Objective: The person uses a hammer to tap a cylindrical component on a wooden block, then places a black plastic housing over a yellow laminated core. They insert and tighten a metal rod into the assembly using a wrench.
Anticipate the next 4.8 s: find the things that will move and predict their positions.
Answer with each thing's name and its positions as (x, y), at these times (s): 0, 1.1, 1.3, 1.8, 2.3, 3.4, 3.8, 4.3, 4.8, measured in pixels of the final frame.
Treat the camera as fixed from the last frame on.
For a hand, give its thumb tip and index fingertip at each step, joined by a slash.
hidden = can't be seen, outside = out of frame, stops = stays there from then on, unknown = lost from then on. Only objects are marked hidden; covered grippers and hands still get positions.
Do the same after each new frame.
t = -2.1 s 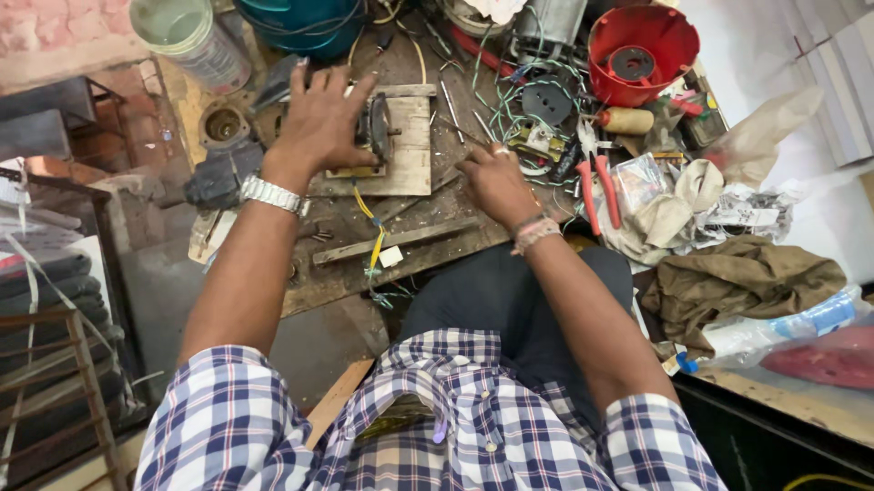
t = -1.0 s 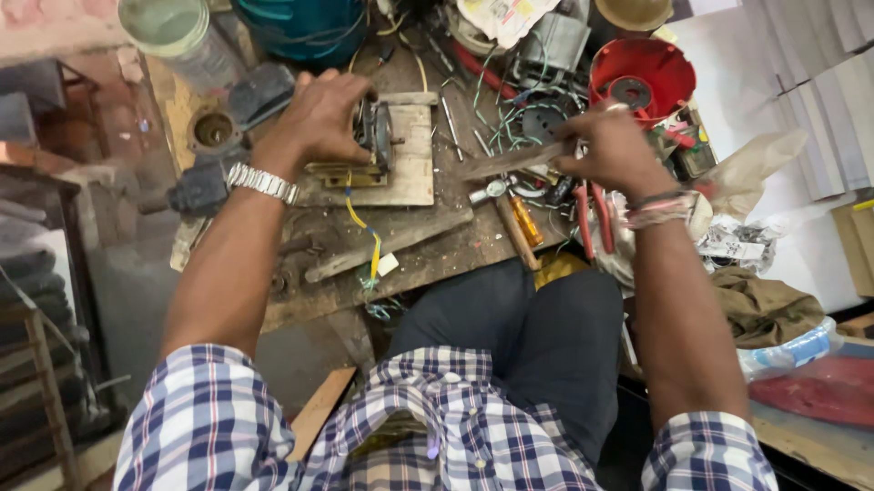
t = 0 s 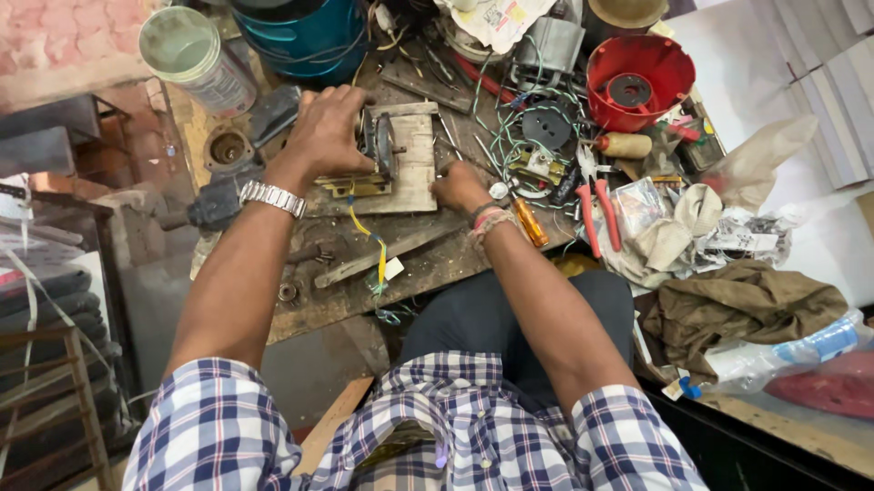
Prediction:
electric motor on wooden base: (371, 154) (375, 137) (404, 142) stops
left hand: (371, 169)/(364, 102) (375, 186)/(317, 139) (417, 215)/(369, 168) (380, 155)/(366, 135) (378, 155)/(370, 137) (375, 173)/(364, 158) (373, 152)/(372, 156) (370, 152)/(363, 152) (383, 191)/(351, 173)
right hand: (426, 186)/(434, 179) (437, 103)/(436, 73) (449, 90)/(445, 59) (456, 100)/(453, 64) (524, 255)/(525, 231) (511, 245)/(513, 226) (512, 243)/(515, 227) (517, 239)/(519, 225) (522, 236)/(527, 222)

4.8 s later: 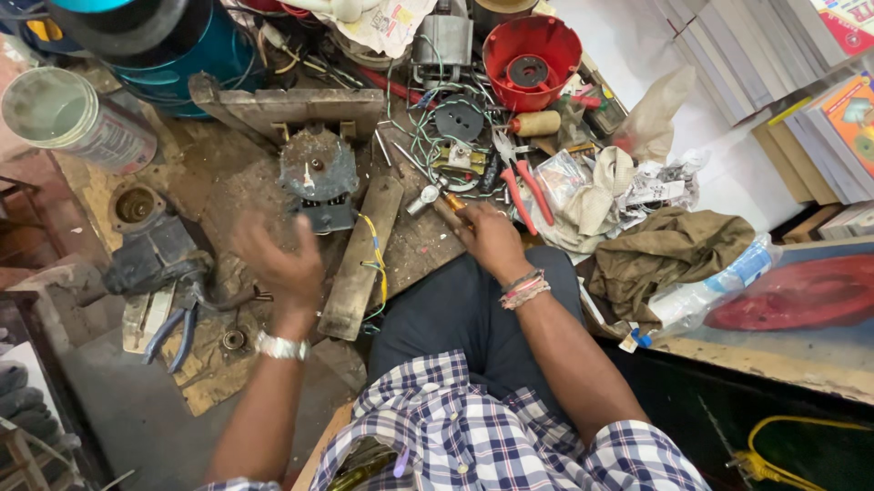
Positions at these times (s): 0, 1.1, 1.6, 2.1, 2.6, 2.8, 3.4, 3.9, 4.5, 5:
left hand: (302, 218)/(264, 207) (415, 314)/(413, 295) (393, 336)/(401, 315) (354, 331)/(381, 309) (364, 330)/(383, 303) (367, 332)/(382, 302) (349, 343)/(375, 302) (355, 328)/(377, 299) stops
right hand: (457, 231)/(459, 216) (464, 224)/(463, 207) (592, 266)/(603, 250) (578, 273)/(594, 251) (577, 272)/(594, 250) (576, 272)/(594, 250) (577, 275)/(595, 254) (460, 329)/(457, 310) (440, 368)/(439, 353) (442, 359)/(450, 355)

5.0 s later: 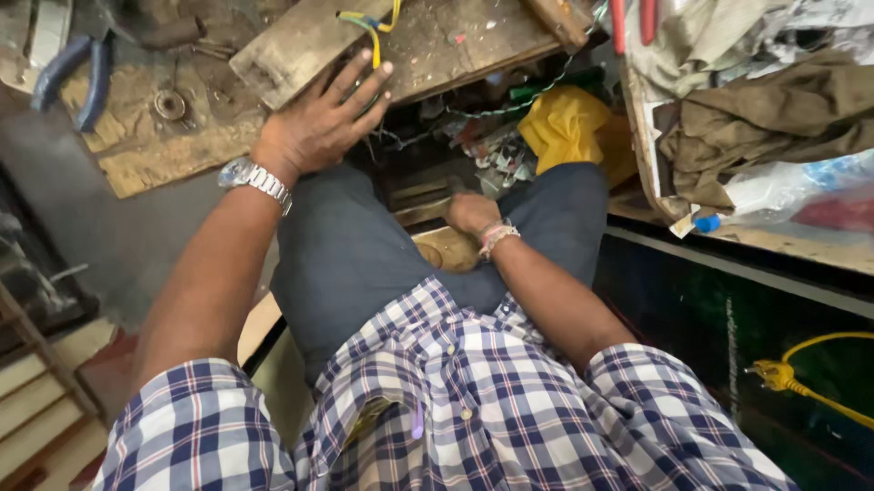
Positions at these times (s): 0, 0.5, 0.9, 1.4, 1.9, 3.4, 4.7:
left hand: (351, 126)/(383, 98) (347, 125)/(380, 96) (348, 134)/(385, 99) (341, 135)/(382, 98) (356, 137)/(381, 108) (345, 155)/(376, 106) outside
right hand: (442, 207)/(451, 206) (414, 249)/(416, 232) (425, 249)/(424, 218) (379, 203)/(393, 192) (364, 119)/(378, 121) (444, 164)/(447, 154) (609, 61)/outside

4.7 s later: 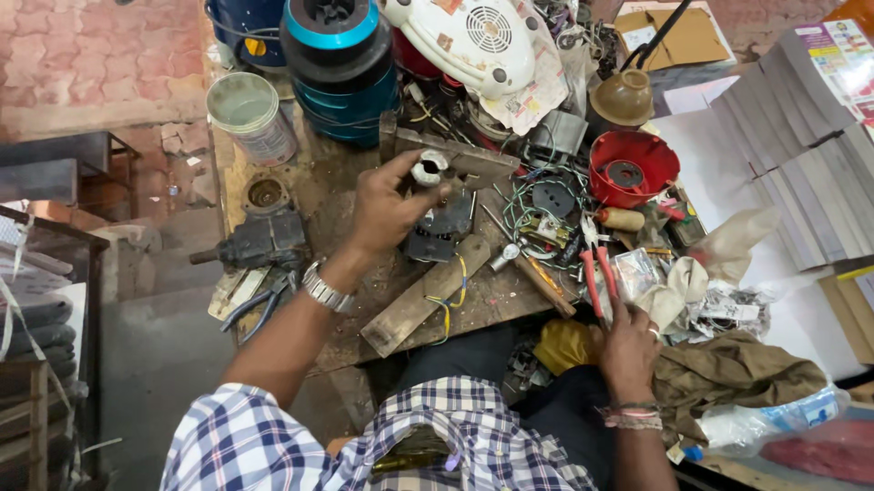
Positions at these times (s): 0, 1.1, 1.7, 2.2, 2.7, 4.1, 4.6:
ball-peen hammer: (533, 276) (524, 270) (524, 271) (526, 280) (478, 276) (493, 211) (491, 212)
short metal pipe: (427, 170) (453, 193) (451, 191) (452, 191) (452, 190) (443, 194) (446, 193)
left hand: (446, 190)/(440, 162) (455, 212)/(454, 179) stops
right hand: (592, 327)/(616, 293) (536, 299)/(544, 273) (525, 283)/(532, 271) (522, 306)/(537, 276) (490, 307)/(489, 273) (501, 247)/(516, 201) (502, 245)/(518, 202)

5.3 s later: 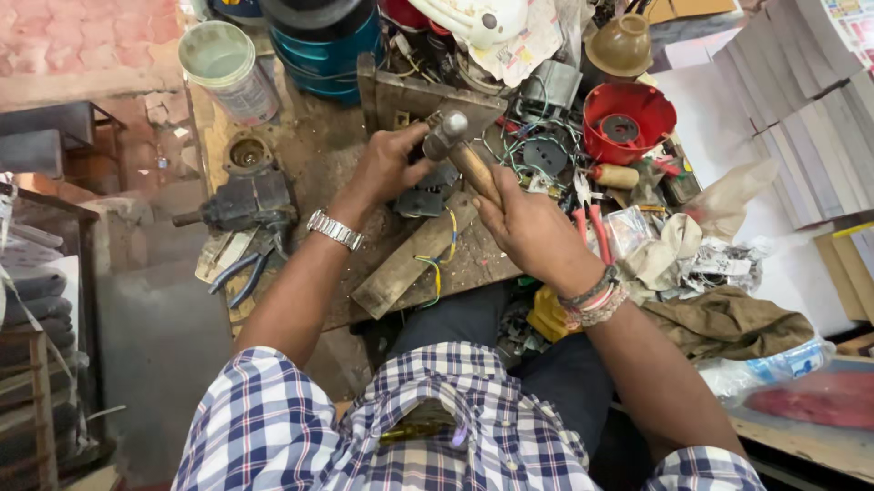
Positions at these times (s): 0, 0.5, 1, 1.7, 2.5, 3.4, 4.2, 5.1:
ball-peen hammer: (468, 161) (552, 122) (567, 126) (474, 162) (654, 175) (635, 139) (523, 199) (600, 214)
short metal pipe: (427, 146) (438, 141) (439, 141) (430, 146) (435, 139) (436, 139) (410, 141) (528, 234)
left hand: (434, 163)/(439, 129) (437, 165)/(437, 126) (436, 165)/(439, 127) (431, 164)/(434, 126) (435, 160)/(437, 126) (436, 161)/(437, 125) (431, 157)/(422, 129) (526, 262)/(531, 243)
right hand: (480, 209)/(493, 170) (546, 199)/(578, 151) (546, 215)/(579, 157) (499, 210)/(509, 155) (545, 206)/(575, 167) (554, 195)/(589, 148) (530, 240)/(538, 205) (526, 249)/(529, 229)

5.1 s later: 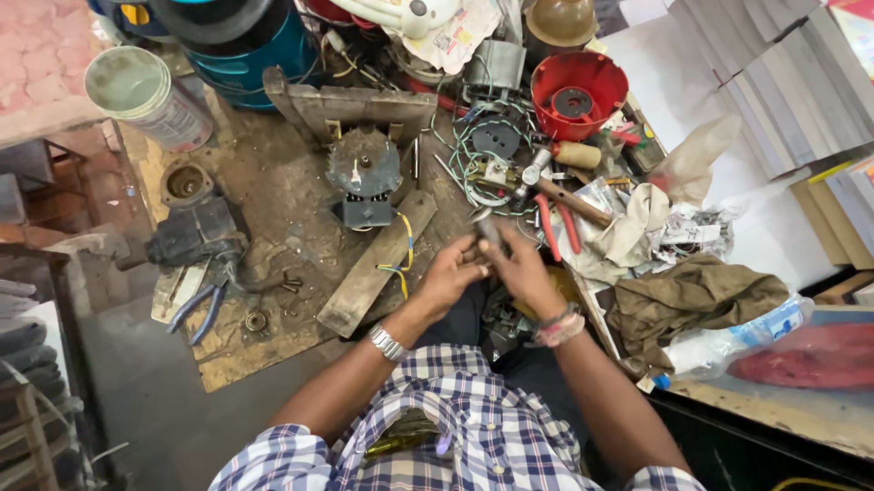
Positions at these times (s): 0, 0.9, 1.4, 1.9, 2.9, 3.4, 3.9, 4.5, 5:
electric motor on wooden base: (363, 158) (354, 158) (355, 141) (336, 132) (342, 169) (346, 168) (336, 165) (352, 152) (338, 170)
narrow wooden plank: (377, 263) (377, 263) (377, 263) (377, 263) (356, 264) (354, 265) (365, 263) (383, 250) (403, 240)
short metal pipe: (488, 229) hidden hidden hidden (505, 144) stops
left hand: (487, 260)/(491, 238) (364, 231)/(338, 212) (398, 217)/(330, 186) (354, 209)/(298, 163) (339, 169)/(344, 108) (349, 173)/(341, 110) (331, 181)/(343, 103) (363, 192)/(356, 125) (369, 225)/(368, 192)
right hand: (486, 245)/(488, 223) (385, 114)/(390, 75) (381, 78)/(404, 68) (380, 61)/(404, 67) (422, 236)/(408, 215) (400, 249)/(384, 230) (401, 269)/(383, 250) (432, 262)/(424, 236) (421, 260)/(417, 227)

